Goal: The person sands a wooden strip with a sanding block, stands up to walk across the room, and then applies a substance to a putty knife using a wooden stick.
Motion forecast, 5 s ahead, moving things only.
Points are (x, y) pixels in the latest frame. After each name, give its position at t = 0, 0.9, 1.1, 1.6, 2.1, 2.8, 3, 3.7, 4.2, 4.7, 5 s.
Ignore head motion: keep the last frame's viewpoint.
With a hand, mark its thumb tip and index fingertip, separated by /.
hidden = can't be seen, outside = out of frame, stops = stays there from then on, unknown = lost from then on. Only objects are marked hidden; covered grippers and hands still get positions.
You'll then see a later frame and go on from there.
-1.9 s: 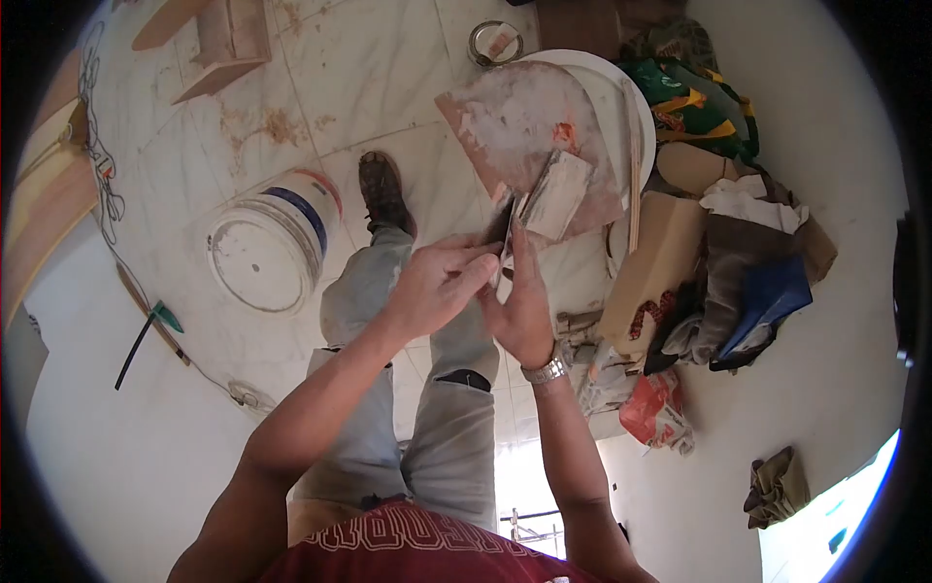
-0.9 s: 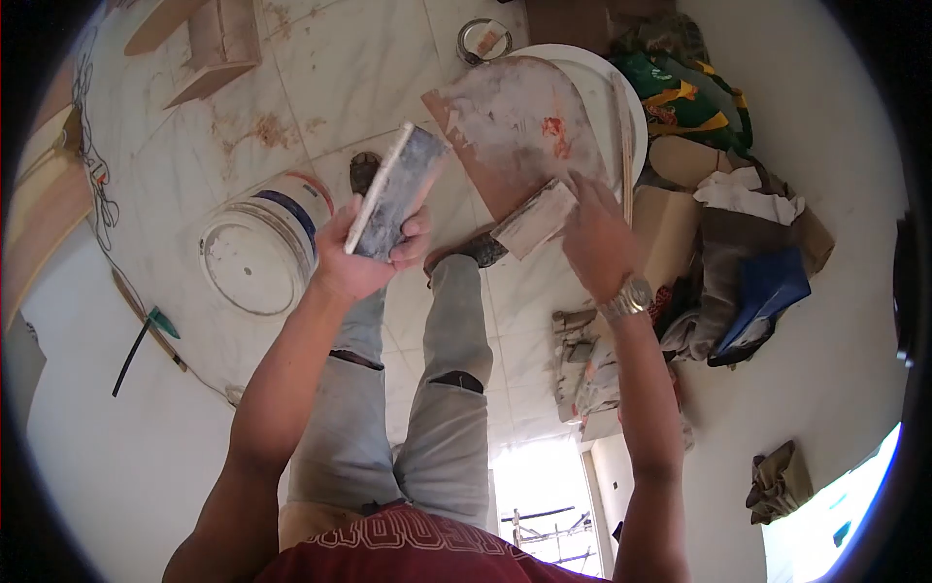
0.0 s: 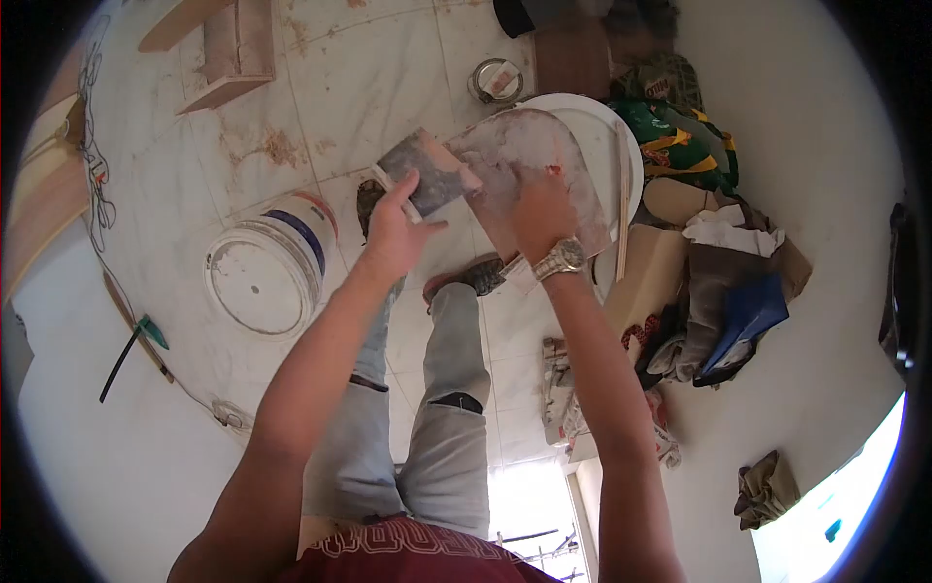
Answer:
dark metal scraper with pink edge: (428, 173) (434, 143) (439, 137) (441, 137) (440, 137) (438, 136) (437, 135) (439, 134) (418, 178) (442, 208) (465, 208)
metal scraper with red-stained corner: hidden hidden hidden hidden hidden hidden hidden hidden (552, 220) (565, 215) (573, 212)
left hand: (421, 175)/(423, 159) (434, 137)/(444, 135) (441, 133)/(449, 130) (438, 134)/(459, 130) (437, 133)/(460, 131) (444, 129)/(460, 128) (445, 135)/(459, 132) (452, 137)/(456, 136) (436, 190)/(440, 176) (438, 223)/(442, 215) (455, 217)/(464, 204)
right hand: (522, 188)/(518, 163) (499, 180)/(517, 160) (489, 186)/(509, 163) (526, 200)/(525, 170) (490, 171)/(514, 151) (512, 191)/(531, 169) (523, 199)/(518, 175) (494, 192)/(504, 169) (545, 207)/(547, 202) (545, 208)/(550, 167) (508, 214)/(520, 173)

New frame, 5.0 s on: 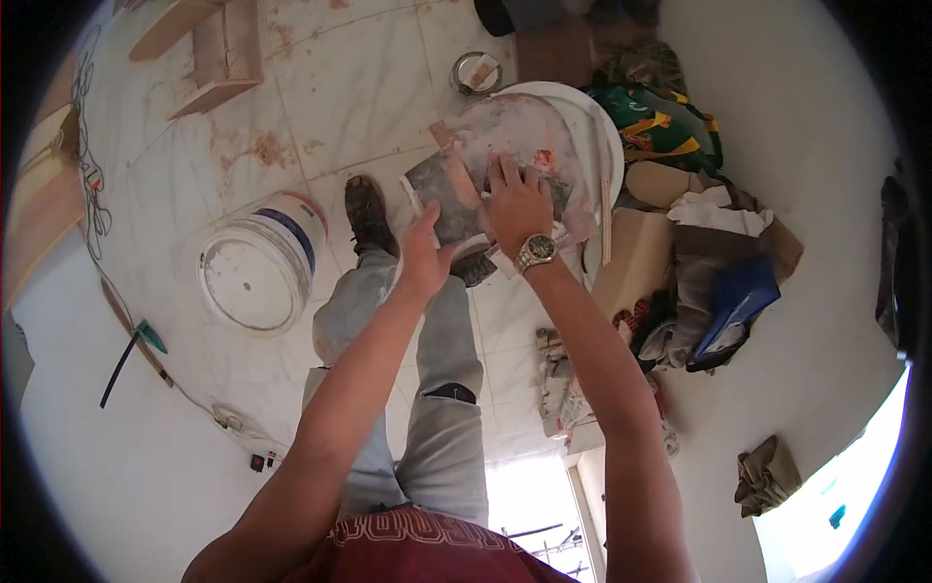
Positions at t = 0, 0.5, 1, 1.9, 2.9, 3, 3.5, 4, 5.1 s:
dark metal scraper with pink edge: (446, 197) (462, 227) (516, 233) (520, 224) stops
metal scraper with red-stained corner: (550, 195) hidden hidden hidden hidden hidden (573, 245) (498, 231) (552, 249)
thin wooden stick: (604, 189) (604, 189) (604, 189) (604, 189) (604, 189) (604, 189) (604, 189) (604, 189) (520, 170)
left hand: (434, 205)/(443, 193) (453, 231)/(461, 231) (493, 242)/(495, 207) (497, 117)/(483, 102) (498, 112)/(487, 102) (500, 118)/(487, 107) (499, 115)/(485, 102) (493, 116)/(481, 96) (562, 134)/(588, 116)
right hand: (487, 200)/(497, 160) (544, 198)/(537, 169) (531, 175)/(521, 154) (505, 174)/(492, 162) (524, 162)/(517, 156) (514, 173)/(508, 165) (587, 221)/(584, 209) (503, 219)/(503, 204) (554, 256)/(548, 240)

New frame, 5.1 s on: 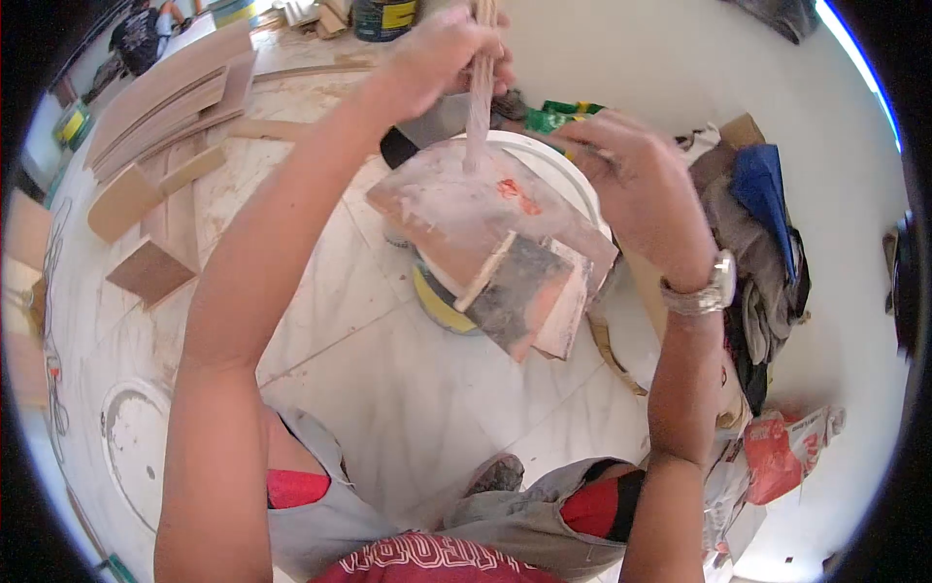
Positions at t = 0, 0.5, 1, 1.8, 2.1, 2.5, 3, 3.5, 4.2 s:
metal scraper with red-stained corner: (580, 149) (483, 156) (463, 190) (457, 205) (466, 229) (469, 183) (489, 183) (476, 201) (473, 188)
thin wooden stick: (481, 85) (465, 94) (456, 106) (468, 132) (480, 135) (473, 124) (474, 120) (473, 129) (490, 124)
left hand: (494, 30)/(508, 31) (470, 17)/(493, 30) (437, 30)/(466, 45) (441, 28)/(476, 45) (453, 19)/(486, 34) (447, 26)/(488, 41) (473, 29)/(492, 40) (462, 42)/(473, 39) (476, 35)/(460, 23)
right hand: (589, 159)/(566, 140) (504, 180)/(472, 154) (496, 213)/(453, 190) (488, 226)/(452, 207) (500, 242)/(466, 223) (497, 200)/(464, 181) (517, 203)/(484, 182) (506, 223)/(470, 201) (498, 213)/(470, 190)

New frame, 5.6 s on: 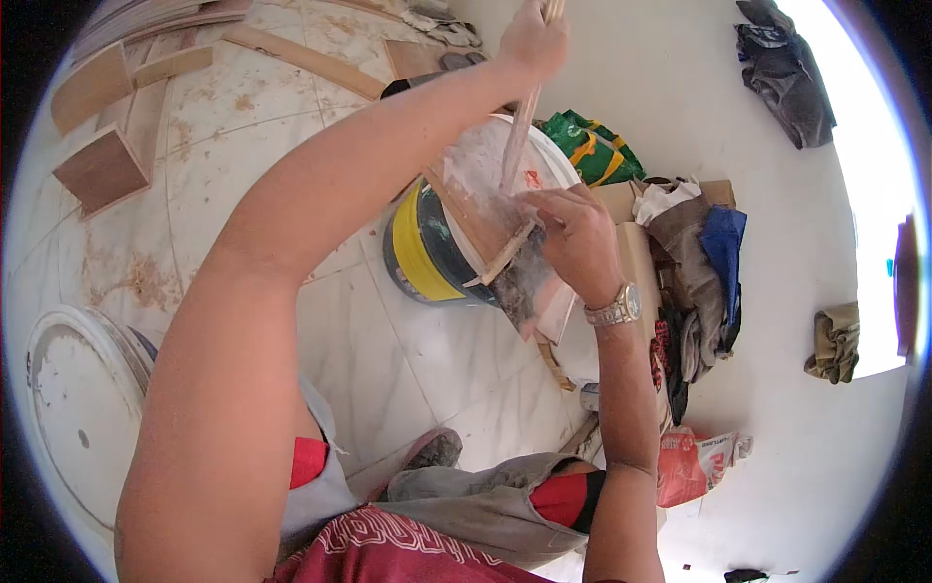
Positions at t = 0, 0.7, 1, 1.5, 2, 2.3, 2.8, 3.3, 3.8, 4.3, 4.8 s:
dark metal scraper with pink edge: (521, 280) (521, 280) (521, 280) (521, 280) (521, 280) (521, 280) (521, 280) (521, 280) (536, 279) (519, 234) hidden
metal scraper with red-stained corner: (530, 204) (533, 155) (512, 185) (598, 187) (559, 176) (554, 169) (624, 197) (769, 241) (736, 224) (735, 209) hidden
thin wooden stick: (527, 99) (515, 101) (514, 100) (503, 73) (525, 87) (520, 111) (531, 99) (600, 221) (567, 190) stops
left hand: (548, 21)/(538, 16) (543, 17)/(539, 12) (544, 17)/(541, 13) outside (598, 4)/(604, 13) (617, 13)/(613, 9) (644, 31)/(632, 18) (609, 236)/(618, 235) (533, 327)/(580, 248) (544, 223)/(515, 190) unknown
right hand: (549, 217)/(525, 199) (549, 177)/(530, 148) (522, 212)/(505, 184) (602, 197)/(586, 180) (561, 189)/(552, 169) (565, 171)/(547, 160) (626, 196)/(612, 185) (795, 239)/(799, 217) (769, 214)/(770, 198) (761, 220)/(759, 199) unknown

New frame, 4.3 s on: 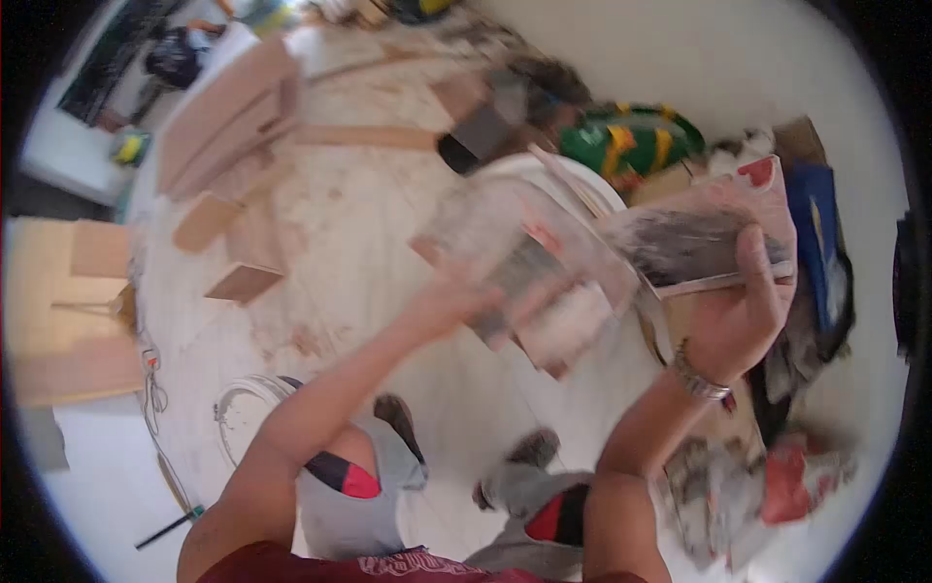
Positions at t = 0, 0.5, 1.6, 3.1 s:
dark metal scraper with pink edge: (517, 287) (267, 582) hidden hidden

